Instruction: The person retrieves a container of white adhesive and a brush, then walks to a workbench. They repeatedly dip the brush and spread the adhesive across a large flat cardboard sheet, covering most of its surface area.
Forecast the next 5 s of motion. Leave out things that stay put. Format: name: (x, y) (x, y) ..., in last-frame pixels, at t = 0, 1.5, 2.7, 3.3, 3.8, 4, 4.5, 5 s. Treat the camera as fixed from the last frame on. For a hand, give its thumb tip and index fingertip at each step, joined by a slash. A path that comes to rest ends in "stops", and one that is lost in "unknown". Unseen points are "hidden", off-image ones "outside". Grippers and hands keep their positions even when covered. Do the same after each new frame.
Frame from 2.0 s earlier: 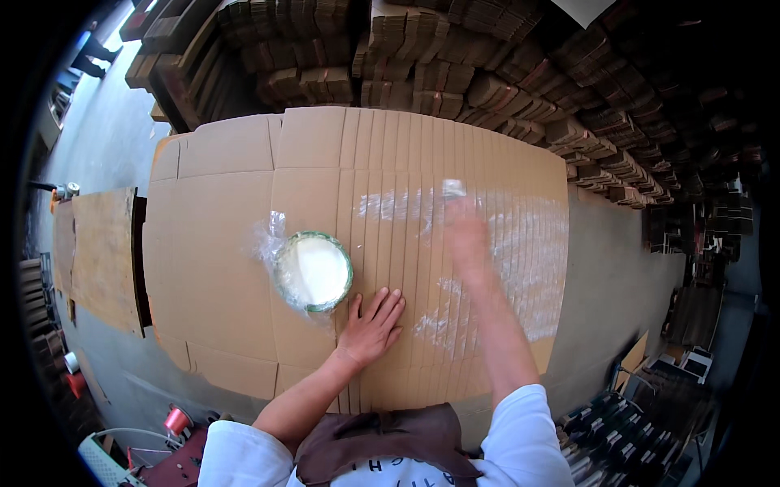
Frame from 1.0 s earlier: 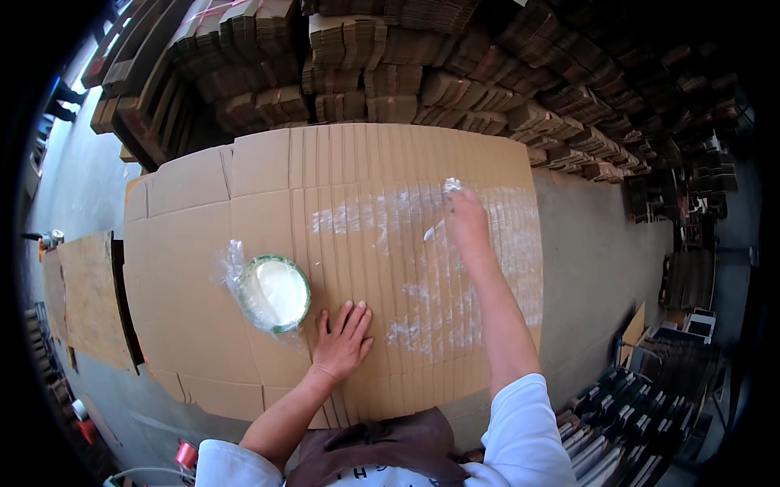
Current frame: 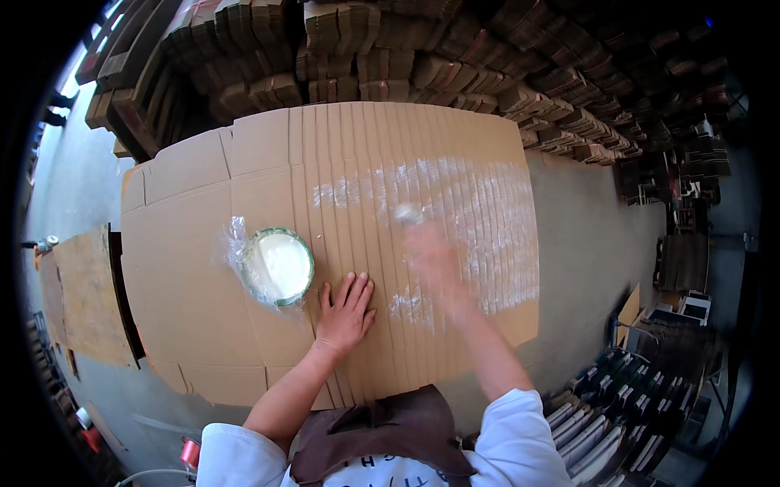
small glue brush: (412, 223) (432, 215) (376, 247) (366, 302) (453, 281) (416, 313) (471, 257) (504, 250)
left hand: (375, 314)/(373, 283) (343, 327)/(344, 300) (346, 327)/(347, 299) (348, 326)/(347, 298) (344, 324)/(345, 296) (342, 323)/(342, 294) (326, 328)/(327, 300) (327, 327)/(328, 297)
right hand: (435, 228)/(430, 225) (445, 221)/(444, 212) (403, 244)/(401, 238) (378, 312)/(375, 303) (438, 308)/(437, 301) (426, 328)/(425, 319) (475, 275)/(471, 271) (504, 262)/(504, 254)

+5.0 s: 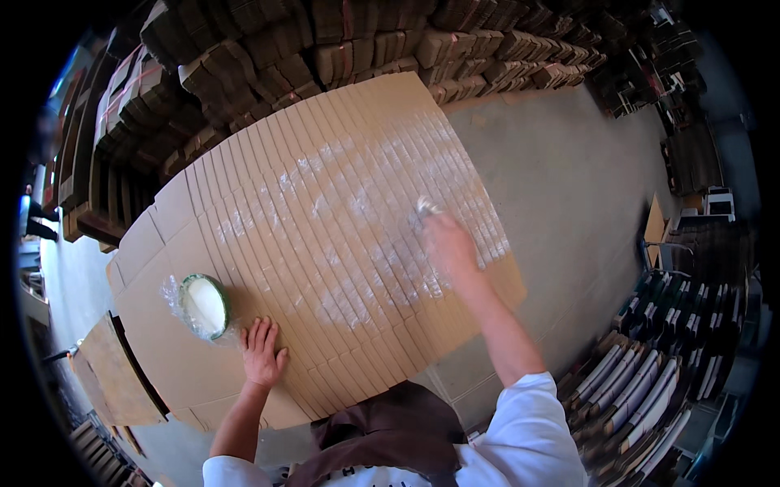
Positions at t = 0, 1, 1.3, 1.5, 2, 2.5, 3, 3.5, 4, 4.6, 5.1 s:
small glue brush: (429, 214) (459, 183) (468, 181) (464, 206) (501, 193) (489, 256) (525, 252) (455, 272) (420, 298) (456, 288) (376, 305)
right hand: (433, 228)/(431, 219) (467, 193)/(462, 187) (476, 186)/(472, 182) (473, 213)/(470, 211) (490, 214)/(489, 209) (500, 270)/(497, 259) (510, 271)/(508, 263) (460, 286)/(455, 282) (425, 318)/(423, 308) (441, 309)/(439, 307) (391, 318)/(384, 311)

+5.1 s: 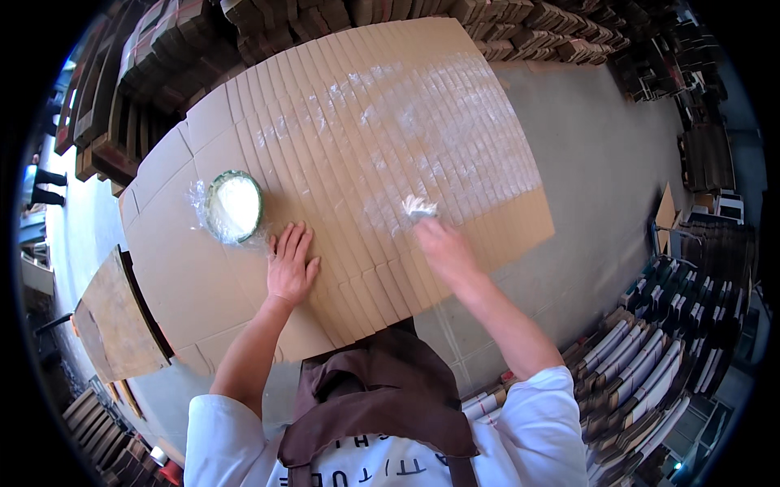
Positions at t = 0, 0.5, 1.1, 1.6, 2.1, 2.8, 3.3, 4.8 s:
small glue brush: (422, 215) (438, 141) (437, 88) (484, 65) (415, 80) (384, 78) (342, 98) (322, 124)
left hand: (315, 261)/(308, 231) (320, 261)/(311, 231) (316, 281)/(306, 252) (315, 282)/(306, 253) (317, 282)/(308, 253) (323, 276)/(315, 248) (327, 271)/(318, 242) (328, 268)/(320, 239)
right hand: (435, 229)/(429, 222) (434, 166)/(429, 162) (450, 96)/(445, 99) (490, 70)/(486, 65) (430, 96)/(426, 94) (392, 87)/(390, 87) (351, 111)/(346, 107) (332, 127)/(331, 131)

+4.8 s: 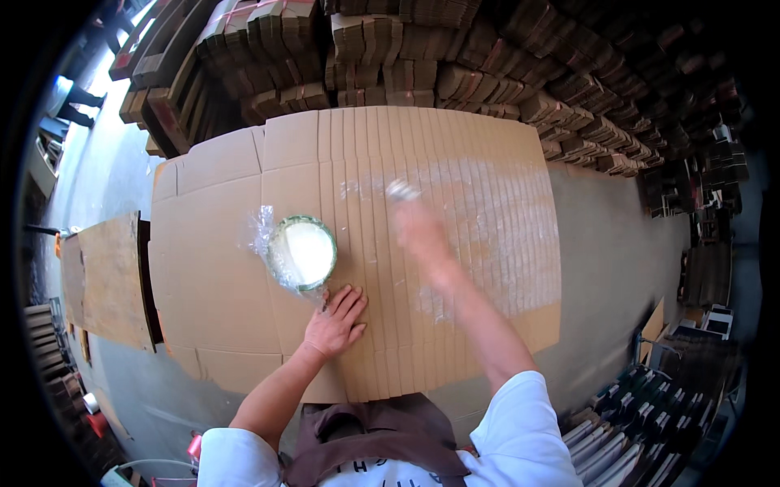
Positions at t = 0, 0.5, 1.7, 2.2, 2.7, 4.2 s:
small glue brush: (403, 198) (457, 213) (483, 226) (530, 207) (543, 186) (458, 316)
left hand: (361, 328)/(362, 300) (363, 327)/(364, 299) (359, 326)/(361, 297) (352, 332)/(354, 303) (348, 335)/(348, 307) (322, 323)/(323, 299)
right hand: (413, 206)/(409, 207) (457, 225)/(453, 216) (487, 237)/(483, 231) (529, 218)/(530, 212) (541, 193)/(540, 188) (463, 331)/(463, 323)

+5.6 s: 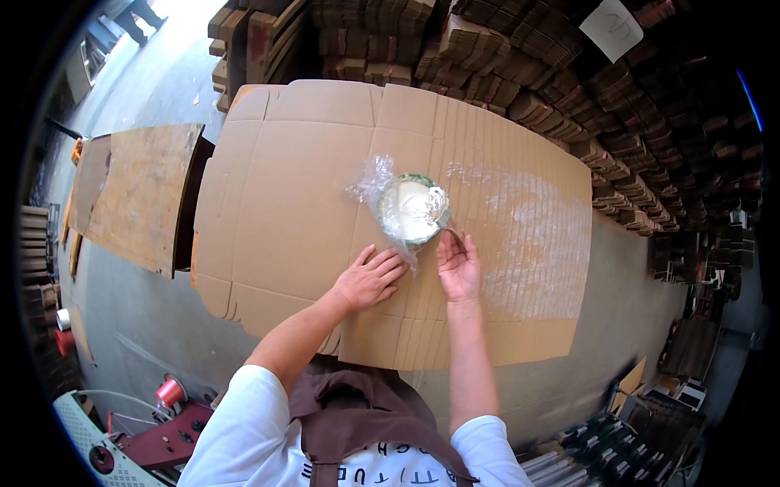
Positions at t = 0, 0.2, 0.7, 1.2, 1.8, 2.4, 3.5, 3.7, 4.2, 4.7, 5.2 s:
small glue brush: (444, 223) (464, 227) (515, 299) (448, 278) (481, 320) (501, 326) (519, 255) (510, 266) (498, 245) (491, 233) (423, 221)
right hand: (469, 238)/(461, 231) (486, 253)/(479, 244) (494, 317)/(489, 312) (472, 293)/(470, 284) (490, 335)/(486, 332) (505, 335)/(505, 330) (506, 271)/(501, 272) (518, 273)/(516, 272) (501, 265)/(499, 260) (486, 254)/(483, 254) (435, 249)/(429, 235)

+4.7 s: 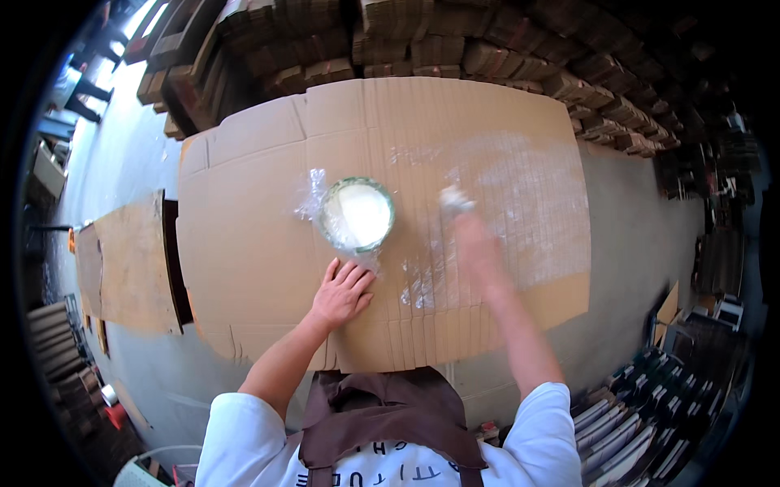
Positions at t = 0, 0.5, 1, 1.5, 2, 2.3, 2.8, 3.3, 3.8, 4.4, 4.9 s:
small glue brush: (459, 209) (367, 226) (364, 224) (388, 209) (397, 204) (422, 204) (484, 185) (531, 137) (585, 112) (576, 148) (567, 175)
green bowl of white adhesive with plastic wrap: (357, 215) (357, 215) (357, 215) (354, 217) (353, 217) (364, 230) (368, 391) (388, 412) (403, 326) (416, 280) (413, 289)
left hand: (370, 296)/(372, 273) (376, 293)/(379, 268) (345, 251)/(339, 236) (352, 232)/(340, 213) (349, 237)/(339, 211) (357, 249)/(347, 220) (355, 396)/(335, 362) (397, 412)/(383, 392) (413, 327)/(403, 319) (426, 273)/(413, 270) (416, 369)/(419, 369)
right hand: (459, 235)/(457, 235) (388, 252)/(377, 240) (384, 247)/(373, 235) (424, 213)/(414, 210) (431, 219)/(416, 214) (458, 224)/(441, 218) (522, 196)/(510, 193) (569, 155)/(551, 147) (616, 145)/(605, 122) (633, 188)/(629, 159) (583, 186)/(575, 173)

